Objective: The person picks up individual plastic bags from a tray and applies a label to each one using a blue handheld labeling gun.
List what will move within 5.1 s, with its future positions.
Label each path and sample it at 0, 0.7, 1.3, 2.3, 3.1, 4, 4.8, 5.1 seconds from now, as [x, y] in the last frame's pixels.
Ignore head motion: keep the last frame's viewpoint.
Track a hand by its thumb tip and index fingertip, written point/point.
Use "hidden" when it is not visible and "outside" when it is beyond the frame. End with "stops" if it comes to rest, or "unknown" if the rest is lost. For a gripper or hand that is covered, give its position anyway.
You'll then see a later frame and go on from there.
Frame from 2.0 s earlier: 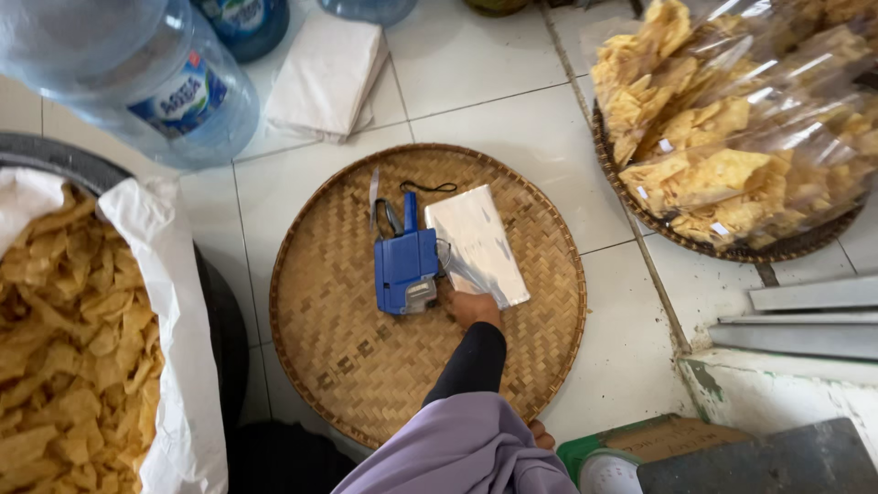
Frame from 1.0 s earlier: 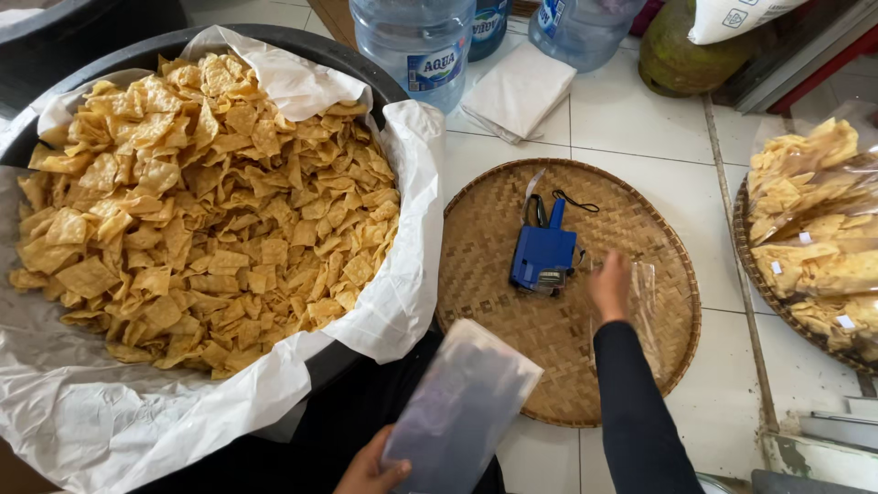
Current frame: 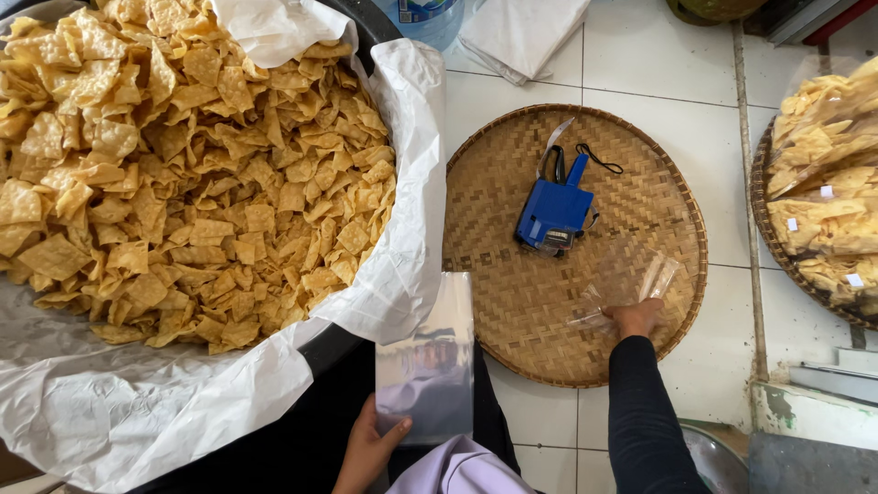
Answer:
blue labeling gun: [554, 213] [554, 213] [545, 213] [580, 284] [535, 438] [496, 429] [485, 435] [520, 455]
stack of clear plastic bags: [425, 361] [427, 372] [430, 362] [442, 365] [427, 394] [422, 398] [422, 390] [431, 388]
clear plastic bag: [631, 285] [454, 368] [433, 354] [449, 370] [407, 424] [406, 413] [416, 390] [427, 392]
left hand: [408, 421]/[395, 390] [416, 415]/[390, 387] [410, 395]/[382, 365] [405, 391]/[383, 342] [388, 426]/[383, 366] [388, 418]/[351, 384] [391, 405]/[359, 377] [391, 408]/[357, 383]
right hand: [605, 306]/[649, 302] [470, 402]/[477, 370] [561, 182]/[541, 170] [575, 320]/[577, 315] outside outside/[504, 487] outside outside

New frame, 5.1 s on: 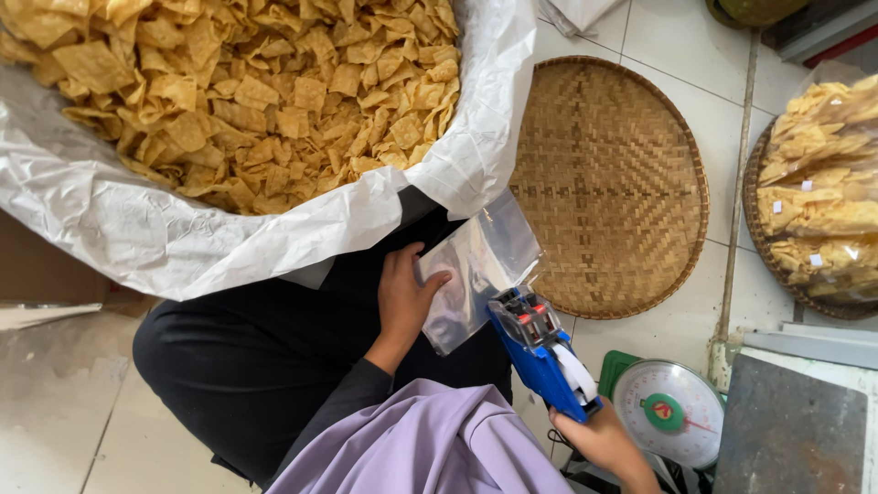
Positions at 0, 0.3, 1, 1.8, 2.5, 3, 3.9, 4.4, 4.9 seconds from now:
blue labeling gun: [542, 351] [617, 349] [713, 360] [678, 332] [539, 328] [526, 309] [595, 350] [597, 339] [614, 337]
clear plastic bag: [480, 270] [480, 276] [584, 246] [573, 221] stops
left hand: [447, 275]/[419, 246] [437, 270]/[433, 251] [603, 221]/[614, 203] [602, 221]/[613, 175] [438, 303]/[377, 266] [434, 291]/[409, 258] [422, 286]/[418, 279] [418, 291]/[406, 280] [410, 289]/[406, 289]
right hand: [556, 417]/[555, 413] [600, 418]/[591, 402] [656, 394]/[651, 375] [631, 377]/[627, 360] [547, 389]/[550, 378] [532, 368]/[533, 361] [583, 415]/[578, 397] [582, 400]/[574, 382] [587, 398]/[581, 379]

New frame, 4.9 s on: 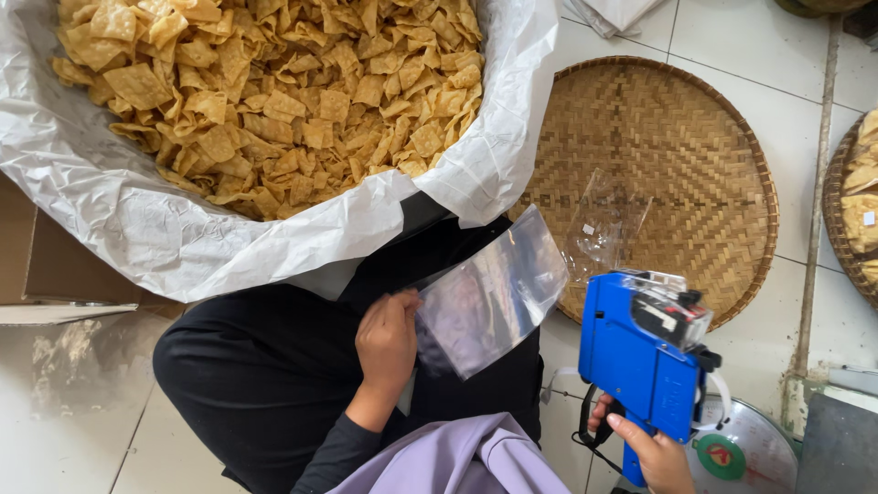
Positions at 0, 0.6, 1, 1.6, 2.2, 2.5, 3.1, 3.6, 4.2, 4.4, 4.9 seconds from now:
blue labeling gun: [645, 353] [753, 369] [735, 380] [720, 360] [594, 346] [561, 341] [526, 339] [645, 378] [717, 395] [713, 390] [655, 383]
clear plastic bag: [492, 291] [699, 197] [632, 219] [633, 230] [612, 234] [612, 234] [612, 234] [612, 234] hidden hidden hidden
clear plastic bag: hidden hidden hidden hidden hidden hidden [480, 296] [505, 291] [623, 227] [622, 231] [608, 231]
left hand: [416, 299]/[412, 298] [710, 221]/[749, 208] [617, 247]/[614, 228] [635, 268]/[619, 233] [448, 295]/[407, 261] [426, 291]/[397, 265] [422, 287]/[419, 283] [450, 280]/[450, 267] [602, 257]/[597, 225] [610, 264]/[592, 231] [538, 266]/[548, 241]
right hand: [613, 419]/[607, 398] [681, 413]/[677, 393] [677, 419]/[673, 403] [665, 403]/[661, 386] [579, 409]/[577, 400] [551, 409]/[552, 400] [527, 407]/[534, 403] [613, 444]/[609, 422] [662, 441]/[657, 421] [659, 438]/[654, 419] [618, 437]/[619, 415]

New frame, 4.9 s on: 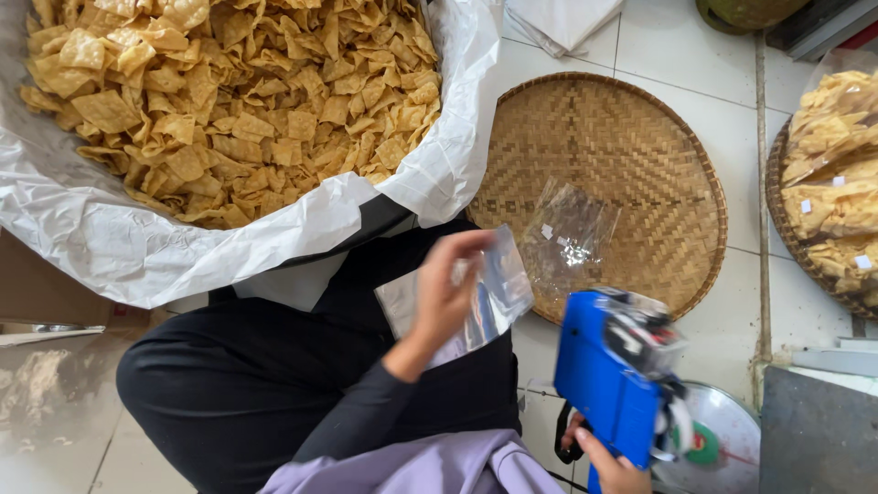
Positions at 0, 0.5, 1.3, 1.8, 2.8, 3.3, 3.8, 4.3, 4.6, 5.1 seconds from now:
blue labeling gun: [613, 375] [505, 341] [563, 376] [625, 366] [591, 357] [591, 357] [587, 355] [583, 353] [578, 356] [572, 353]
stack of clear plastic bags: [464, 305] [445, 305] [464, 299] [461, 310] [450, 304] [450, 306] [455, 305] [437, 308] [442, 311] [450, 310]
clear plastic bag: hidden hidden [476, 296] [472, 301] [463, 298] [464, 300] [467, 299] [453, 303] [461, 305] [467, 305]
left hand: [479, 264]/[485, 238] [417, 306]/[376, 266] [412, 295]/[397, 279] [404, 290]/[399, 267] [394, 304]/[360, 271] [393, 303]/[358, 273] [380, 294]/[361, 272] [348, 300]/[332, 277] [374, 306]/[353, 283] [402, 315]/[361, 283]
right hand: [581, 431]/[583, 410] [504, 407]/[509, 402] [548, 447]/[550, 433] [589, 431]/[587, 411] [558, 420]/[555, 403] [560, 421]/[557, 401] [558, 417]/[555, 400] [554, 415]/[550, 398] [550, 417]/[547, 400] [547, 414]/[545, 397]

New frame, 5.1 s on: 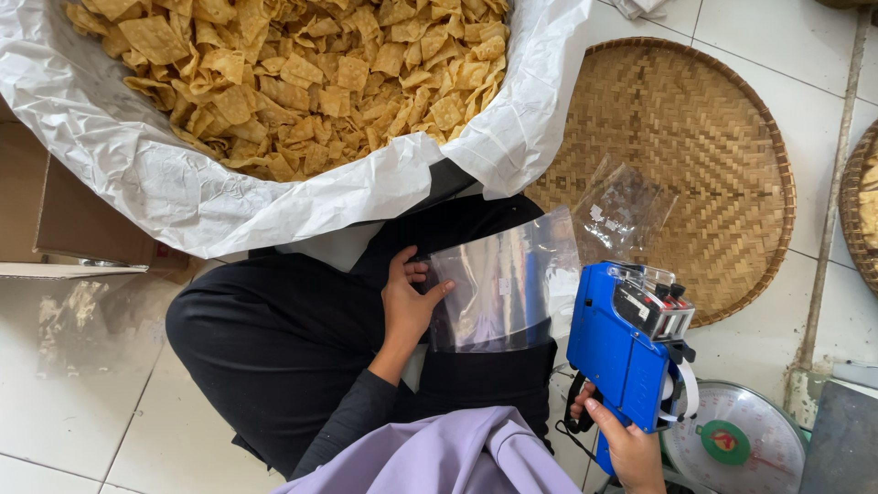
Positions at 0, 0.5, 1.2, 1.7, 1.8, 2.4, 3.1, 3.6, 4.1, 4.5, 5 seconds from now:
blue labeling gun: [626, 343] [662, 351] [758, 391] [734, 383] [719, 380] [576, 356] [554, 345] [637, 387] [751, 380] [721, 367] [597, 347]
stack of clear plastic bags: [499, 285] [514, 278] [514, 278] [514, 278] [514, 278] [507, 287] [496, 281] [512, 273] [512, 273] [512, 273] [536, 275]
clear plastic bag: [503, 280] [496, 283] [635, 223] [628, 222] [623, 218] [623, 218] [623, 218] [623, 218] hidden hidden hidden
clear plastic bag: hidden hidden hidden hidden hidden hidden [503, 277] [511, 279] [681, 219] [632, 220] [625, 220]
left hand: [453, 285]/[412, 248] [456, 280]/[471, 258] [659, 213]/[670, 194] [692, 237]/[683, 198] [692, 249]/[710, 220] [490, 306]/[456, 249] [494, 295]/[457, 249] [476, 284]/[469, 261] [641, 199]/[677, 180] [627, 223]/[625, 191] [504, 249]/[483, 208]
right hand: [593, 401]/[591, 383] [620, 406]/[619, 386] [688, 423]/[689, 410] [669, 421]/[672, 405] [658, 422]/[660, 406] [564, 422]/[567, 414] [549, 415]/[556, 415] [606, 453]/[603, 435] [674, 421]/[673, 404] [660, 405]/[659, 391] [586, 410]/[585, 402]

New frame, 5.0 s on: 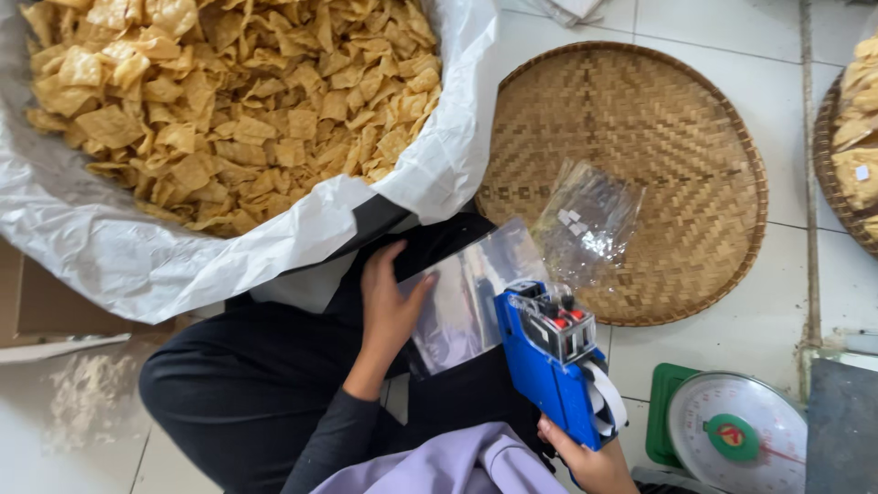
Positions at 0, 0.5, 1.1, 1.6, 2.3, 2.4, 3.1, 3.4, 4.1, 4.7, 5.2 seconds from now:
blue labeling gun: [554, 360] [517, 352] [520, 378] [654, 372] [688, 373] [684, 373] [537, 345] [524, 334] [621, 364] [686, 374] [571, 360]
stack of clear plastic bags: [466, 299] [439, 310] [442, 307] [465, 297] [465, 297] [465, 297] [457, 307] [452, 305] [462, 293] [462, 293] [483, 303]
clear plastic bag: hidden hidden [446, 304] [470, 306] [588, 221] [590, 221] [567, 226] [567, 226] [567, 226] hidden hidden
clear plastic bag: hidden hidden hidden hidden hidden hidden hidden [444, 305] [456, 306] [587, 220] [597, 219]
left hand: [435, 277]/[408, 241] [418, 316]/[379, 276] [414, 313]/[375, 278] [427, 287]/[435, 273] [565, 238]/[560, 206] [587, 235]/[586, 200] [439, 299]/[406, 261] [438, 296]/[408, 261] [430, 274]/[439, 259] [574, 218]/[571, 197] [474, 270]/[462, 230]
right hand: [549, 426]/[549, 417] [513, 419]/[517, 414] [521, 448]/[528, 441] [611, 434]/[606, 418] [638, 420]/[632, 407] [635, 422]/[630, 408] [532, 412]/[537, 416] [519, 399]/[531, 408] [594, 430]/[588, 415] [636, 423]/[634, 410] [566, 427]/[569, 421]

